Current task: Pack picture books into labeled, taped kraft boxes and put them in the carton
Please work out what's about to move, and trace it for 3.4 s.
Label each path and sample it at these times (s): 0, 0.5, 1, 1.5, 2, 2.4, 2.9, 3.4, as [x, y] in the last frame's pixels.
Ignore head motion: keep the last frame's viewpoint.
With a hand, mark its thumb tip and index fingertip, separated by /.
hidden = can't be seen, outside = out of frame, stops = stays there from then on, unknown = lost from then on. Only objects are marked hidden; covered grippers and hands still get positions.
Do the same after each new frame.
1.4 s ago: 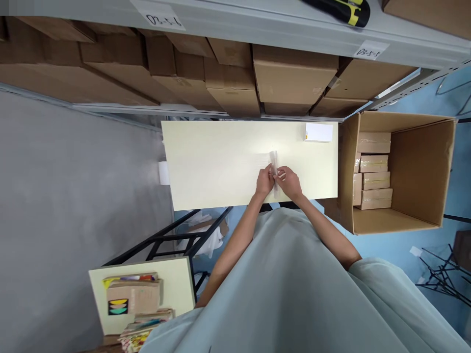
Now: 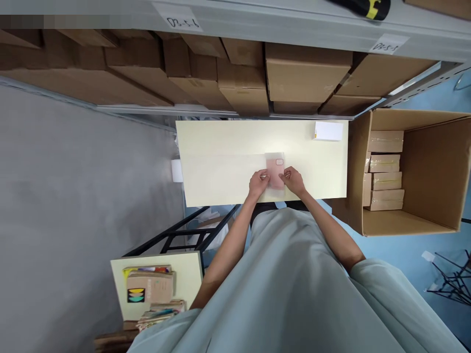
pink picture book in translucent wrap: [275, 173] [300, 172] [282, 171] [279, 172] [276, 176] stops
yellow and black utility knife: [362, 6] [362, 6] [362, 6] [362, 6] [362, 6] [362, 6] outside [292, 162]
left hand: [267, 176]/[267, 171] [292, 180]/[293, 174] [274, 178]/[274, 174] [270, 178]/[269, 173] [277, 122]/[281, 115] [316, 25]/[327, 6] [277, 99]/[281, 91] [267, 177]/[267, 174]
right hand: [280, 175]/[284, 175] [305, 175]/[308, 175] [290, 176]/[288, 174] [288, 179]/[287, 173] [309, 126]/[305, 121] [349, 7]/outside [343, 15]/[338, 4] [291, 170]/[293, 161]

